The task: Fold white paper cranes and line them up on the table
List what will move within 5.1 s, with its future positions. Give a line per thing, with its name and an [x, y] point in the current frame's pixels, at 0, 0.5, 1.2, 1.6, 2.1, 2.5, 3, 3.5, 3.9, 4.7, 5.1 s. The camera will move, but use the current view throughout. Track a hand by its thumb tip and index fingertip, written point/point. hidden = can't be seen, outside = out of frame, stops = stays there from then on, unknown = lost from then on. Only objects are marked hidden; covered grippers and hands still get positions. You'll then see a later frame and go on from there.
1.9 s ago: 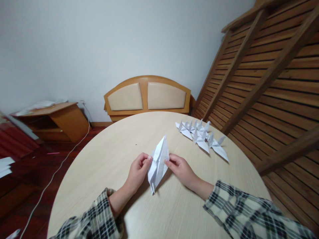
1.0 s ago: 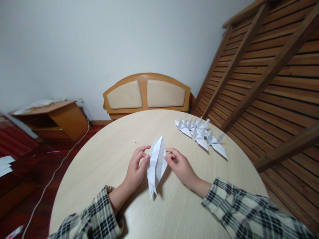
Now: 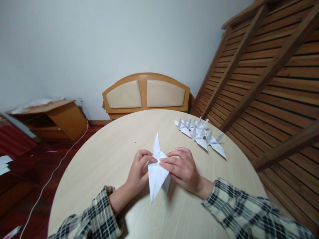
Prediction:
creased white origami paper: [158, 169] [149, 163] [150, 156] [151, 156] [151, 154] [151, 152] [154, 153] [154, 153] [157, 155] [153, 150] [151, 150]
left hand: [156, 168]/[157, 163] [148, 155]/[148, 154] [151, 157]/[152, 155] [150, 157]/[153, 155] [145, 152]/[145, 151] [147, 152]/[146, 154] [147, 152]/[147, 154] [148, 154]/[148, 154] [151, 157]/[152, 156] [148, 152]/[148, 152] [149, 153]/[149, 152]
right hand: [167, 168]/[158, 166] [172, 161]/[167, 151] [164, 159]/[165, 163] [165, 157]/[167, 162] [167, 154]/[169, 164] [164, 159]/[163, 150] [168, 158]/[165, 150] [168, 154]/[164, 153] [168, 154]/[164, 151] [159, 163]/[161, 157] [160, 162]/[161, 161]

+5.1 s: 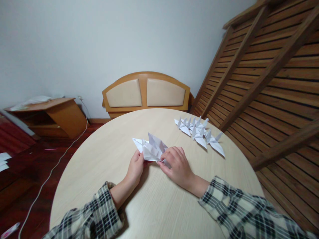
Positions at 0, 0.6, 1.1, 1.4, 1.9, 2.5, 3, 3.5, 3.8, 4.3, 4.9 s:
creased white origami paper: [152, 149] [151, 149] [151, 152] [151, 151] [151, 149] [152, 157] stops
left hand: [149, 151]/[149, 151] [149, 152]/[150, 152] [149, 152]/[149, 152] [149, 153]/[148, 152] [147, 151]/[146, 151] [144, 151]/[141, 154] [147, 151]/[146, 152] [148, 151]/[148, 149] [148, 151]/[149, 149] [147, 152]/[147, 150] [148, 152]/[147, 152]
right hand: [160, 161]/[161, 160] [163, 164]/[160, 162] [161, 159]/[164, 159] [161, 160]/[162, 159] [165, 157]/[166, 160] [164, 174]/[163, 175] [163, 162]/[161, 162] [163, 160]/[161, 154] [164, 160]/[162, 157] [163, 162]/[160, 159] [164, 161]/[163, 162]

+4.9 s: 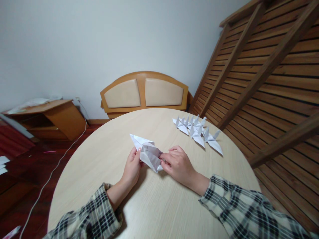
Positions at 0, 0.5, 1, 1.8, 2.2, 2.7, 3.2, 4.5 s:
creased white origami paper: [149, 155] [147, 154] [143, 151] [151, 156] [155, 155] [154, 155] [157, 154] [155, 152]
left hand: [144, 150]/[144, 150] [141, 149]/[141, 148] [130, 143]/[131, 142] [136, 146]/[137, 145] [136, 145]/[138, 147] [135, 144]/[140, 147] unknown
right hand: [162, 159]/[160, 161] [163, 158]/[161, 160] [166, 153]/[165, 155] [160, 155]/[159, 148] [163, 149]/[161, 156] [168, 145]/[169, 155] [171, 145]/[178, 155] [176, 139]/[180, 151]

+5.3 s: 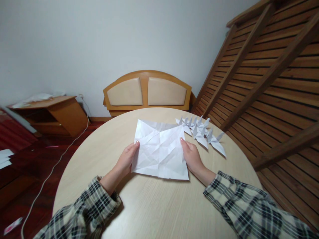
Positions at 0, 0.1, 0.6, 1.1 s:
creased white origami paper: [160, 150] [160, 150] [128, 130] [128, 134]
left hand: [142, 143]/[145, 146] [143, 144]/[143, 149] [120, 135]/[121, 142] [135, 142]/[130, 154]

